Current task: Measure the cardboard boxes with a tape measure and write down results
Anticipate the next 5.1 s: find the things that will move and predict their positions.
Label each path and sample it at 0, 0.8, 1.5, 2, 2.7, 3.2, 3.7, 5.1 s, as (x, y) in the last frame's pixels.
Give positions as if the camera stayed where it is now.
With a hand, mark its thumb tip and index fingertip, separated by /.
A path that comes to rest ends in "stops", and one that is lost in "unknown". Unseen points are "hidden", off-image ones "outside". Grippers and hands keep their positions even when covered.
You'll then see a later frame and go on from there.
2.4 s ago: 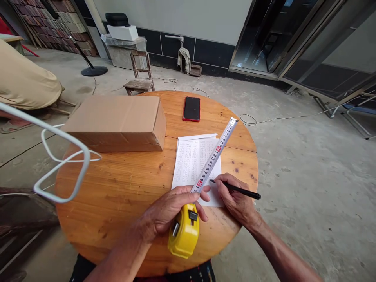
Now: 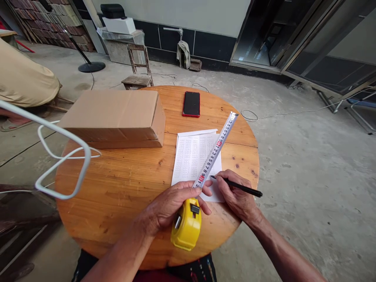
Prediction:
black pen: (237, 186) (240, 183) (238, 183) (239, 184) (239, 183) (239, 183) (243, 182) (249, 183)
right hand: (219, 178)/(215, 181) (222, 177)/(219, 181) (221, 177)/(217, 180) (222, 177)/(218, 181) (223, 176)/(219, 180) (223, 176)/(219, 181) (225, 175)/(222, 179) (231, 172)/(227, 168)

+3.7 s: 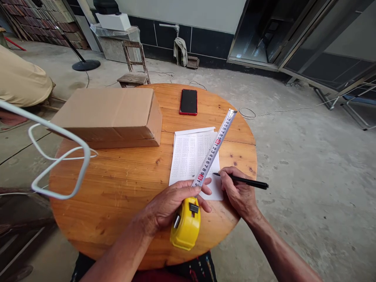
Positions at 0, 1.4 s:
right hand: (223, 173)/(220, 177) (228, 170)/(225, 166)

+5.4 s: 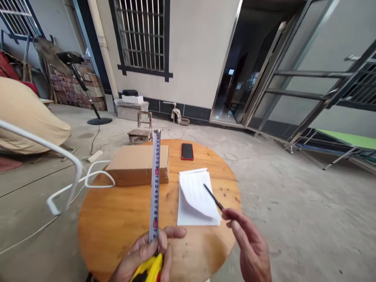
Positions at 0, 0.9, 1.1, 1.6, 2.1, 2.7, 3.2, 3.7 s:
yellow tape measure: (149, 270) (165, 254) (165, 253) (163, 259) (163, 258) (160, 256) stops
black pen: (216, 201) (213, 197) (213, 196) (221, 191) (234, 201) (211, 196) (192, 198) (190, 203)
left hand: (157, 239)/(162, 248) (173, 217)/(180, 217) (174, 219)/(179, 219) (172, 222)/(177, 223) (171, 222)/(176, 222) (169, 221)/(174, 223) stops
right hand: (232, 224)/(226, 214) (194, 229)/(186, 224) (216, 211)/(210, 205) (224, 200)/(222, 194) (236, 209)/(235, 198) (216, 194)/(210, 195) (185, 201)/(185, 205) (185, 205)/(182, 209)

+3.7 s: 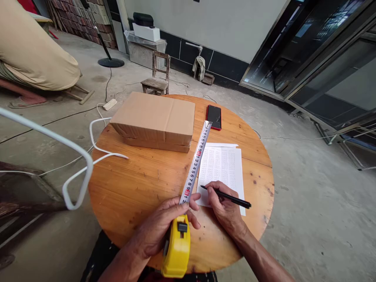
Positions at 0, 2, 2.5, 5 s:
yellow tape measure: (177, 246) (107, 253) hidden hidden
black pen: (226, 197) (219, 199) stops
brown cardboard box: (154, 121) hidden (131, 179) (135, 181)
left hand: (189, 203)/(196, 211) (118, 217)/(134, 219) unknown

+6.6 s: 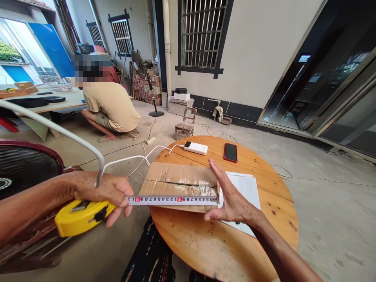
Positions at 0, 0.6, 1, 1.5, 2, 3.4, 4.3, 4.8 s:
yellow tape measure: (84, 217) (94, 197) (96, 199) (88, 248) (124, 257) (122, 260) (120, 264) (138, 265)
brown cardboard box: hidden hidden (181, 188) (188, 186) (194, 180) hidden (194, 160) (193, 155)
left hand: (129, 205)/(127, 220) (135, 197)/(130, 204) (134, 195)/(131, 203) (127, 211)/(130, 221) (144, 220)/(150, 228) (144, 222)/(151, 228) (133, 236)/(142, 243) unknown

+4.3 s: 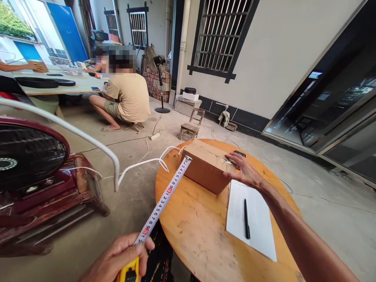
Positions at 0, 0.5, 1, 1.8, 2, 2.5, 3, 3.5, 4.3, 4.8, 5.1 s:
yellow tape measure: (129, 272) (150, 276) (172, 280) (233, 261) (235, 268) (232, 264) (227, 260) (227, 258) (223, 255) (219, 254) (218, 253)
black pen: (246, 219) (246, 219) (248, 220) (304, 232) (283, 220) (265, 226) (267, 229) (343, 235) (260, 222) (252, 224) (252, 223)
right hand: (223, 174)/(224, 157) (227, 171)/(228, 153) (259, 224)/(247, 223) (308, 227)/(287, 225) (284, 216)/(272, 216) (265, 225)/(257, 222) (264, 225)/(257, 225) (351, 231)/(338, 229) (245, 212)/(242, 217) (237, 216)/(234, 219) (237, 215)/(233, 218)

